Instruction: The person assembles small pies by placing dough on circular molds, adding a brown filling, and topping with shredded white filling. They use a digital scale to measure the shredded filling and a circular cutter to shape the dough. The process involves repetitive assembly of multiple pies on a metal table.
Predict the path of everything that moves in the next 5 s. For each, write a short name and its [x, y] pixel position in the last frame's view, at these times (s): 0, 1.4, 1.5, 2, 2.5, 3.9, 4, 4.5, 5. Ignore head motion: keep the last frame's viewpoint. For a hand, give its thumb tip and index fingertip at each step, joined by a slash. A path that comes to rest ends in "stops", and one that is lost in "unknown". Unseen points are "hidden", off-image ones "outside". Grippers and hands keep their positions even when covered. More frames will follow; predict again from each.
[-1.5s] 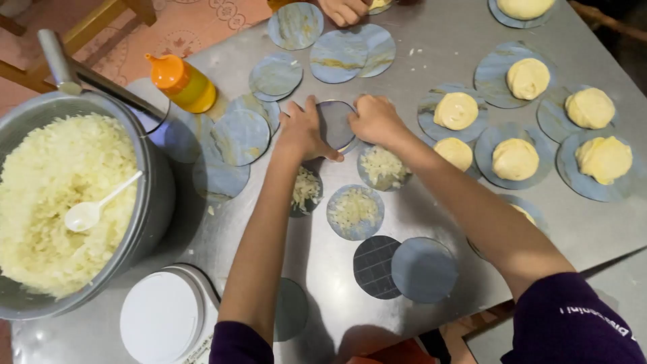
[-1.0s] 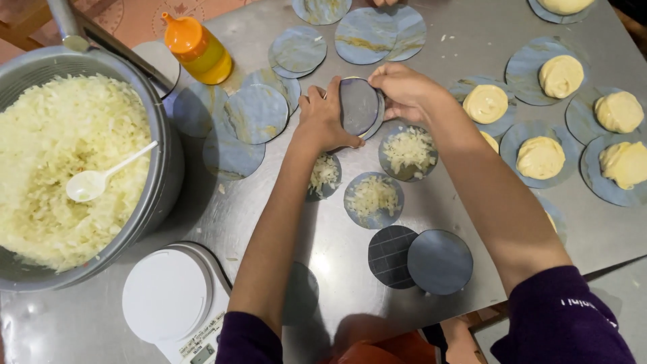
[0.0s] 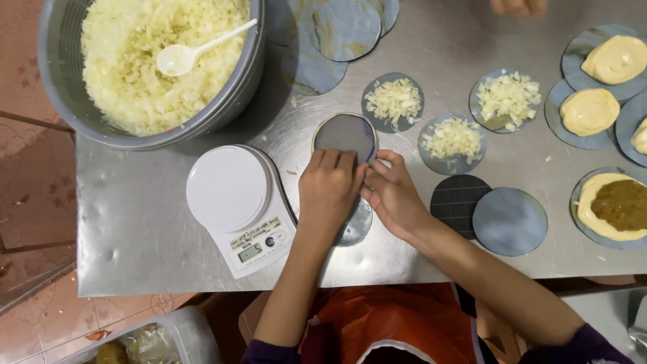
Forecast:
light grey plastic disc: [345, 142] [324, 125] [324, 125] [313, 114] [302, 120] [361, 191] [377, 198] [413, 165] [368, 192]
flat dough round on blue disc: [345, 144] [333, 136] [333, 136] [327, 137] [322, 137] [315, 130] stops
left hand: [365, 164]/[351, 156] [331, 139]/[332, 142] [328, 138]/[330, 140] [294, 117]/[299, 120] [283, 129]/[287, 134] [357, 198]/[339, 179] [369, 198]/[358, 182] [326, 169]/[308, 142] [345, 185]/[326, 143]
right hand: [369, 177]/[376, 156] [352, 160]/[338, 152] [348, 161]/[336, 153] [347, 158]/[336, 155] [349, 161]/[333, 156] [374, 190]/[377, 194] [391, 199]/[394, 207] [428, 165]/[422, 162] [380, 162]/[373, 144]

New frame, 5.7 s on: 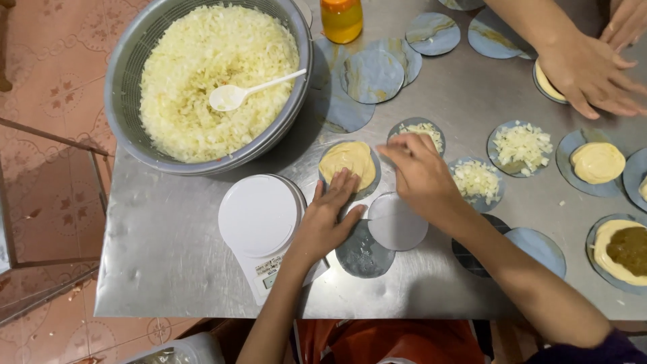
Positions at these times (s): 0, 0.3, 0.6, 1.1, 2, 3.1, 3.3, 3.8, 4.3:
light grey plastic disc: [397, 221] [397, 220] [399, 221] [405, 221] hidden [417, 220] stops
dark green plastic disc: [364, 250] [364, 250] [364, 250] [364, 250] [364, 250] [364, 250] [364, 250] [361, 240] [561, 236]
flat dough round on blue disc: [348, 166] [350, 166] [357, 164] [366, 166] [366, 188] [467, 73] stops
left hand: [367, 207]/[358, 175] [349, 213]/[336, 178] [366, 209]/[332, 153] [389, 193]/[358, 141] [369, 177]/[357, 158] [372, 253]/[372, 211] [364, 267]/[363, 209] [347, 231]/[344, 217] [487, 231]/[495, 217]
right hand: [397, 160]/[374, 152] [398, 245]/[397, 198] [400, 244]/[401, 196] [382, 241]/[384, 217] [378, 216]/[379, 198] [428, 237]/[425, 228] [435, 256]/[447, 222] [430, 256]/[438, 231] [575, 234]/[560, 216]

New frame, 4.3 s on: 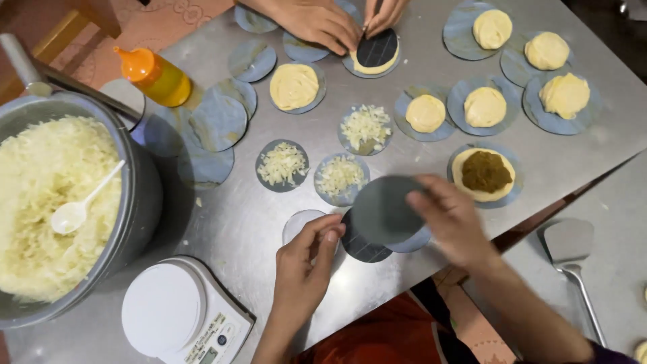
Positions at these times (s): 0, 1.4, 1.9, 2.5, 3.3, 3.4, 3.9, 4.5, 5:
dark green plastic disc: [390, 209] [538, 193] [520, 211] [531, 178] [497, 180] [497, 181] [498, 179] [523, 157] [474, 197]
dough with brown filling on blue disc: [483, 174] [485, 176] [487, 176] [451, 138] [425, 3] [432, 6] [434, 17] stops
dough piece on blue disc: [426, 113] [426, 113] [426, 113] [426, 113] [426, 113] [426, 113] [429, 128] [463, 201] [456, 197]
left hand: [332, 235]/[339, 216] [477, 157]/[453, 151] [473, 148]/[449, 158] [418, 118]/[433, 116] [403, 15]/[397, 1] [406, 27]/[400, 29] [437, 153]/[433, 87] [476, 184]/[465, 142] [462, 173]/[471, 164]
right hand: [414, 194]/[405, 181] [555, 173]/[548, 181] [548, 195]/[554, 206] [558, 167]/[565, 174] [526, 168]/[515, 168] [525, 168]/[516, 168] [532, 164]/[520, 164] [552, 177]/[552, 160] [498, 224]/[498, 199]

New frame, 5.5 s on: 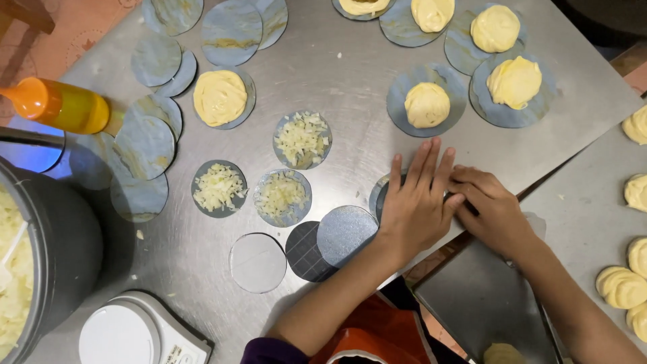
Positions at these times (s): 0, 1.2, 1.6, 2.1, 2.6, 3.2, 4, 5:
dark green plastic disc: [388, 199] [408, 202] [399, 199] [407, 204] [404, 200] [404, 199] [401, 196] [402, 184]
dough piece on blue disc: [396, 199] [396, 199] [396, 199] [396, 199] [396, 199] [396, 199] [406, 198] [414, 206]
left hand: [465, 194]/[452, 147] [456, 265]/[421, 203] [460, 265]/[416, 201] [417, 195]/[405, 196] [380, 220]/[384, 227] [389, 234]/[396, 243] [404, 222]/[401, 234] [402, 210]/[410, 203]
right hand: [449, 197]/[449, 188] [456, 196]/[451, 190] [452, 195]/[448, 190] [449, 198]/[446, 188] [449, 195]/[446, 186] [448, 199]/[446, 190] [424, 254]/[422, 241] [410, 239]/[415, 215]

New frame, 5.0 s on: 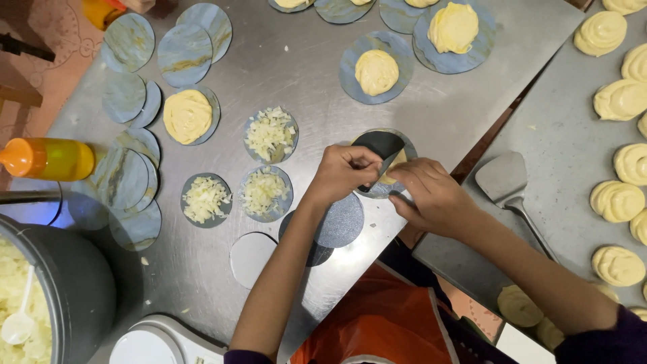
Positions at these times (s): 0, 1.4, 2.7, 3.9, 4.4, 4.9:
dark green plastic disc: [378, 152] [311, 66] stops
dough piece on blue disc: [391, 168] [389, 169] [394, 171] [411, 181] [278, 95] [239, 64]
left hand: [380, 174]/[385, 165] [425, 236]/[408, 193] [453, 217]/[431, 161] [387, 155]/[384, 159] [257, 91]/[258, 93] [332, 84]/[296, 40]
right hand: [389, 197]/[389, 173] [419, 192]/[408, 171] [429, 196]/[428, 171] [439, 195]/[440, 173] [334, 146]/[323, 116] [415, 136]/[413, 129]

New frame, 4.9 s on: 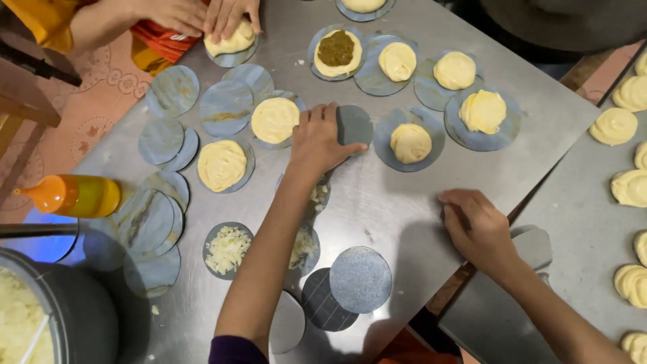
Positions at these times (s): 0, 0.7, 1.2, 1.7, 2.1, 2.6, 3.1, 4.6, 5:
dark green plastic disc: [350, 128] [366, 145] [423, 213] [418, 194] [414, 196] stops
dough piece on blue disc: [410, 143] [412, 159] [413, 203] [412, 194] [409, 199] [411, 201] [409, 201] [409, 191] [410, 190]
left hand: [364, 148]/[333, 106] [356, 160]/[366, 153] [432, 242]/[446, 230] [450, 181]/[443, 146] [454, 154]/[446, 121] [464, 162]/[453, 124] [468, 162]/[458, 127] [450, 211]/[436, 186] [438, 209]/[423, 206]
right hand: [445, 207]/[444, 200] [410, 133]/[399, 124] [442, 187]/[428, 180] [450, 194]/[448, 172] [449, 196]/[448, 178] [451, 200]/[455, 183] [450, 199]/[454, 184] [447, 193]/[442, 178] [447, 191]/[443, 183]

